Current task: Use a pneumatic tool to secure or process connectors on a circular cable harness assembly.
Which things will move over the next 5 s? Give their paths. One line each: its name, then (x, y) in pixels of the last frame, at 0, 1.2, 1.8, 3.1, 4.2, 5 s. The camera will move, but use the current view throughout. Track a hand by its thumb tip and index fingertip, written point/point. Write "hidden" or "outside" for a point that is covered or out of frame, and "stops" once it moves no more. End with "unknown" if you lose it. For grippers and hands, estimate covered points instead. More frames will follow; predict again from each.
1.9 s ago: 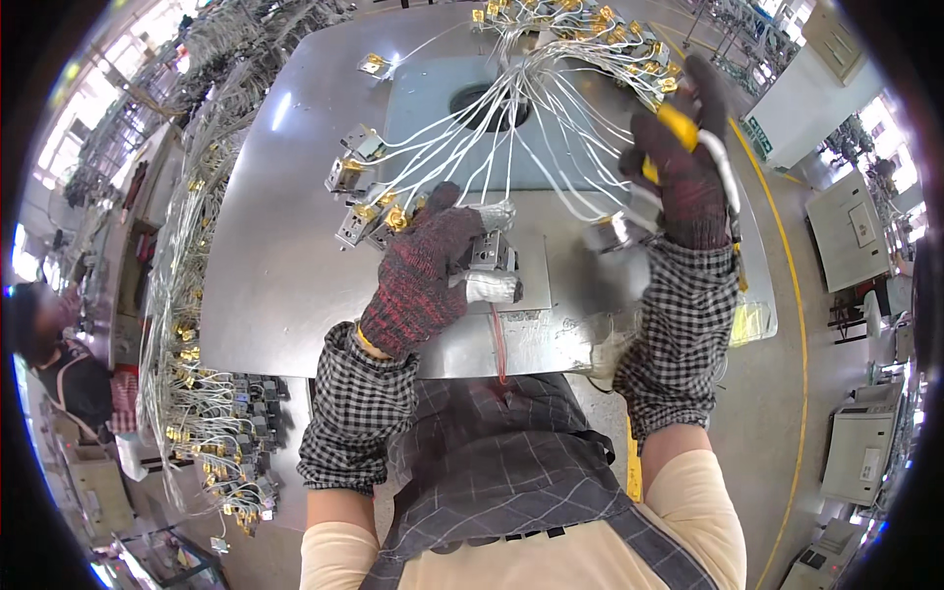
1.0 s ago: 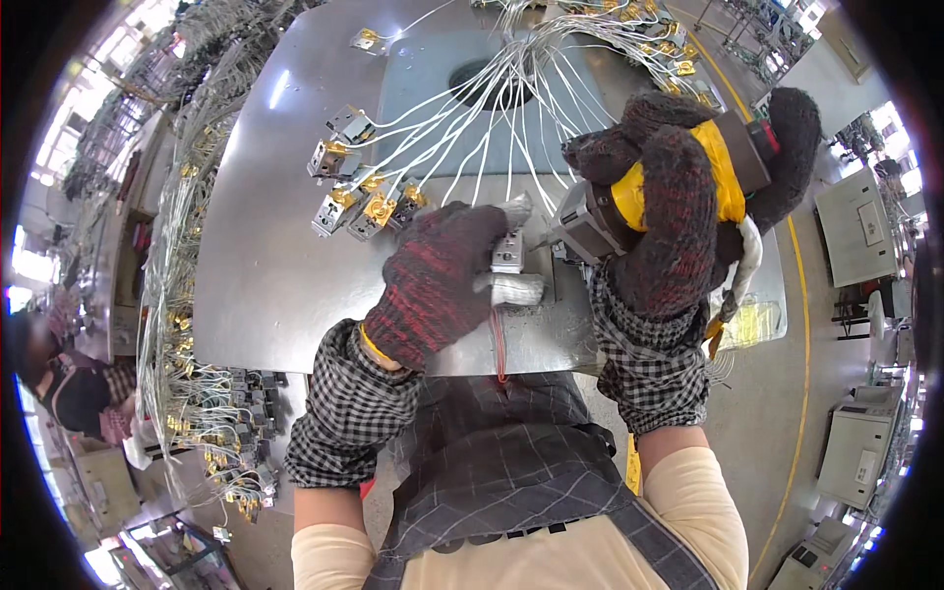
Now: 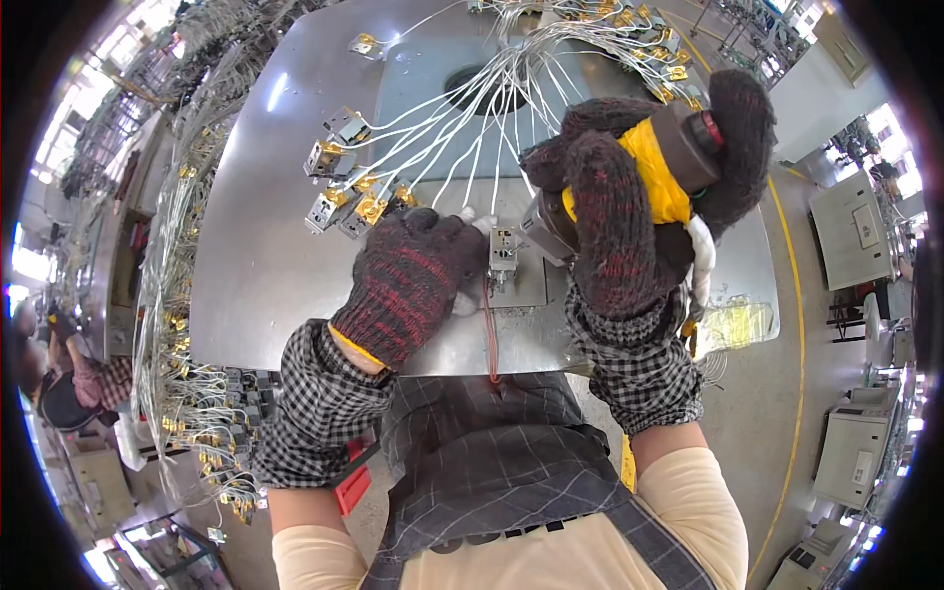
yellow-taped power screwdriver: (631, 177) (696, 179) (706, 171) (644, 187) (670, 189) (630, 204)
metal thermostat with white lead: hidden (505, 246) (554, 289) hidden hidden hidden
metal thermostat with white lead: hidden hidden hidden (501, 249) (531, 253) hidden
metal thermostat with white lead: hidden hidden hidden (470, 256) (471, 243) (497, 253)
left hand: (457, 290)/(478, 230) (519, 281)/(502, 205) (551, 328)/(543, 239) (505, 292)/(509, 222) (498, 281)/(478, 218) (432, 269)/(430, 183)
right hand: (630, 166)/(713, 91) (701, 147)/(744, 96) (729, 132)/(804, 121) (687, 178)/(741, 90) (710, 181)/(818, 122) (587, 219)/(552, 148)

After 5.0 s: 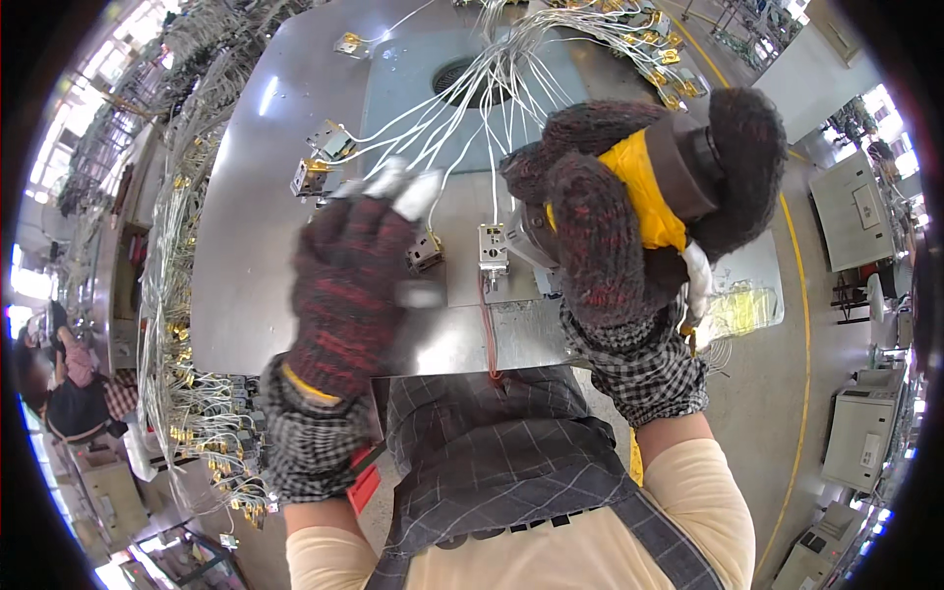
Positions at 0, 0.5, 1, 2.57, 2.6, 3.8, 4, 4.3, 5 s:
yellow-taped power screwdriver: (627, 192) (649, 170) (639, 183) (626, 186) (626, 186) (559, 175) (601, 201) (663, 210) (643, 190)
metal thermostat with white lead: (423, 251) (468, 265) (492, 244) (493, 248) (493, 248) hidden hidden hidden hidden
metal thermostat with white lead: hidden hidden hidden (460, 262) (458, 262) hidden hidden (508, 271) (544, 266)
left hand: (428, 264)/(421, 178) (478, 299)/(476, 208) (518, 289)/(488, 208) (442, 280)/(470, 218) (441, 281)/(471, 219) (509, 300)/(474, 224) (524, 278)/(501, 215) (517, 295)/(504, 238) (520, 275)/(492, 217)
right hand: (583, 209)/(545, 136) (640, 154)/(723, 60) (653, 158)/(766, 77) (615, 194)/(644, 82) (616, 187)/(647, 75) (484, 208)/(546, 85) (613, 168)/(584, 103) (691, 199)/(802, 123) (635, 160)/(772, 89)

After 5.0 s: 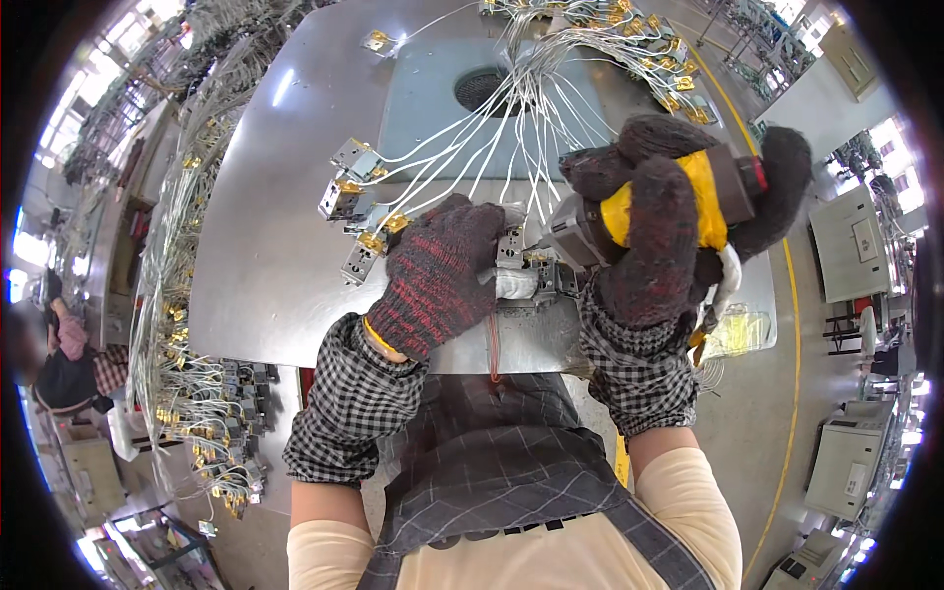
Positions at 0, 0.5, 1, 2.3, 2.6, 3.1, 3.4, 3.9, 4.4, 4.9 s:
yellow-taped power screwdriver: (656, 206) (636, 201) (697, 194) (642, 198) (682, 196) (642, 197) (636, 197) (717, 194) (667, 195) (656, 204)
metal thermostat with white lead: hidden hidden hidden (436, 303) (487, 262) (508, 248) (505, 248) hidden hidden hidden
left hand: (525, 282)/(502, 224) (436, 274)/(459, 220) (527, 284)/(491, 217) (475, 334)/(465, 269) (527, 310)/(494, 242) (526, 291)/(500, 224) (447, 255)/(452, 208) (515, 276)/(514, 202) (522, 292)/(494, 228) (509, 286)/(488, 182)
right hand: (654, 179)/(779, 122) (638, 195)/(711, 106) (700, 170)/(781, 123) (690, 197)/(682, 116) (717, 165)/(795, 127) (600, 183)/(711, 103) (609, 180)/(714, 98) (735, 163)/(808, 126) (710, 171)/(791, 121) (658, 180)/(738, 109)

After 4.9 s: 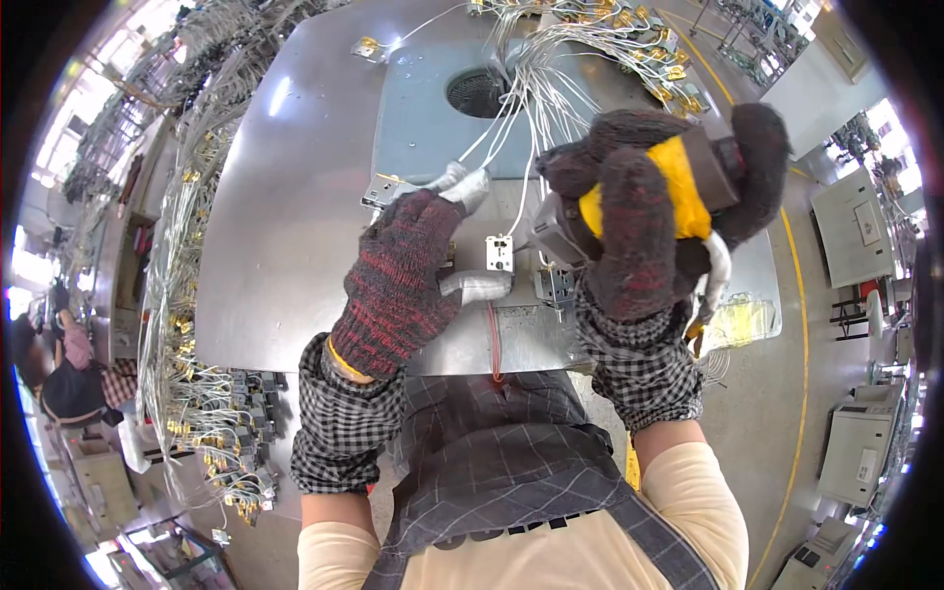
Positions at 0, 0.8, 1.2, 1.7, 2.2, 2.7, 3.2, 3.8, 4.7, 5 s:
yellow-taped power screwdriver: (642, 196) (630, 196) (653, 182) (657, 184) (625, 197) (627, 199) (687, 189) (628, 187) (626, 197) (682, 189)
metal thermostat with white lead: hidden (438, 258) (469, 283) (487, 252) (508, 250) (503, 248) (503, 248) hidden hidden hidden
metal thermostat with white lead: (383, 192) (383, 192) (383, 192) (383, 192) (383, 192) (427, 205) (484, 239) (505, 255) (499, 246) hidden
metal thermostat with white lead: (390, 242) (390, 242) (390, 242) (390, 242) (390, 242) hidden hidden hidden (417, 255) (505, 245)
left hand: (505, 285)/(478, 183) (428, 274)/(428, 206) (473, 307)/(471, 238) (515, 282)/(484, 217) (526, 291)/(497, 225) (444, 237)/(430, 187) (504, 268)/(491, 200) (503, 280)/(503, 225) (430, 284)/(408, 217) (513, 276)/(484, 203)
right hand: (640, 171)/(723, 93) (694, 189)/(613, 140) (697, 148)/(772, 90) (696, 158)/(779, 104) (579, 176)/(714, 97) (573, 189)/(703, 89) (746, 151)/(789, 122) (578, 175)/(676, 85) (583, 169)/(668, 80) (698, 144)/(783, 104)

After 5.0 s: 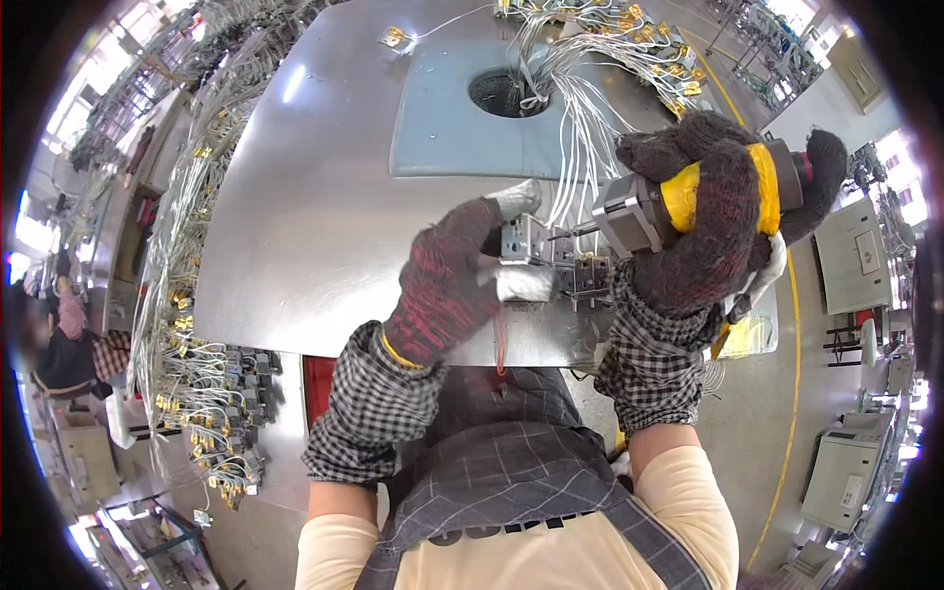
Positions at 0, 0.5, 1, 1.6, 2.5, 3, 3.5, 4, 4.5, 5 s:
yellow-taped power screwdriver: (698, 196) (661, 189) (625, 190) (803, 261) (691, 220) (649, 190) (626, 184) (621, 180) (644, 136) (660, 171)
metal thermostat with white lead: (519, 240) (520, 244) (505, 242) (628, 269) hidden hidden hidden hidden hidden hidden
bundle of white-wired thermostats: hidden hidden (553, 2) (553, 2) (399, 4) (346, 60) (407, 153) (357, 136) stops
metal thermostat with white lead: hidden hidden hidden hidden hidden hidden (445, 247) (461, 251) (451, 214) (504, 237)
left hand: (523, 272)/(500, 198) (535, 279)/(509, 219) (512, 295)/(497, 207) (614, 300)/(605, 241) (456, 29)/(471, 12) (436, 82)/(430, 68) (535, 84)/(511, 82) (508, 194)/(493, 98) (475, 257)/(462, 189) (522, 271)/(502, 216)
right hand: (716, 154)/(796, 125) (695, 161)/(732, 102) (618, 170)/(639, 108) (854, 251)/(877, 247) (723, 183)/(740, 163) (647, 157)/(676, 129) (622, 149)/(642, 122) (616, 142)/(648, 124) (640, 91)/(678, 60) (673, 138)/(747, 86)

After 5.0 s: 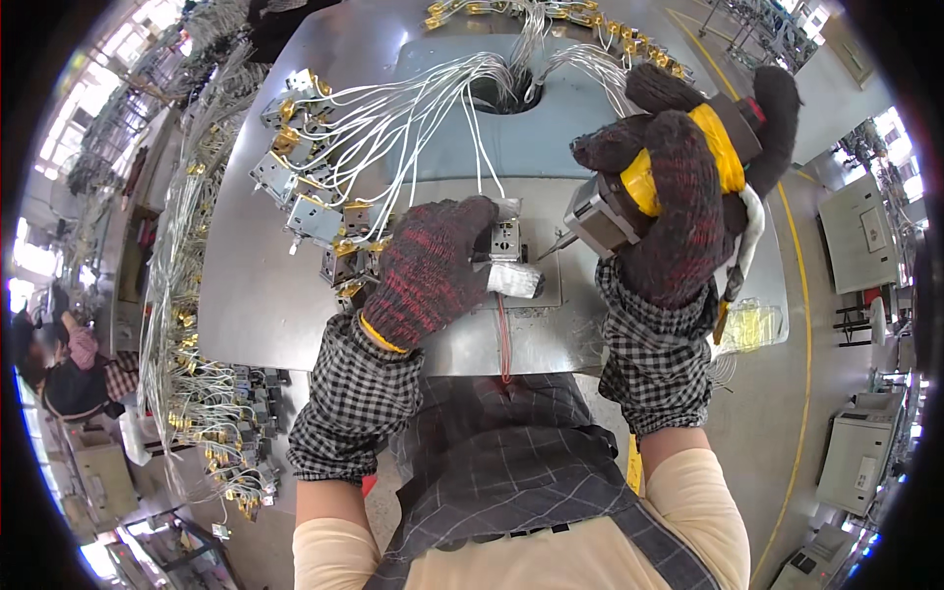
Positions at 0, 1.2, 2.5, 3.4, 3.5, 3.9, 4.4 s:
yellow-taped power screwdriver: (667, 170) (661, 179) (658, 208) (651, 193) (648, 191) (641, 192) (682, 189)
metal thermostat with white lead: (506, 240) (523, 250) hidden hidden hidden hidden hidden
metal thermostat with white lead: hidden (484, 280) (515, 254) (515, 254) (515, 254) (515, 254) hidden
metal thermostat with white lead: hidden hidden hidden (415, 267) (416, 269) (449, 281) (504, 246)
left hand: (526, 274)/(503, 218) (506, 313)/(495, 234) (361, 302)/(327, 260) (432, 263)/(397, 193) (440, 272)/(407, 198) (480, 312)/(466, 225) (530, 288)/(498, 214)
right hand: (680, 135)/(755, 74) (659, 166)/(724, 92) (714, 214)/(654, 153) (627, 175)/(730, 95) (623, 173)/(728, 93) (580, 172)/(733, 83) (708, 164)/(810, 121)

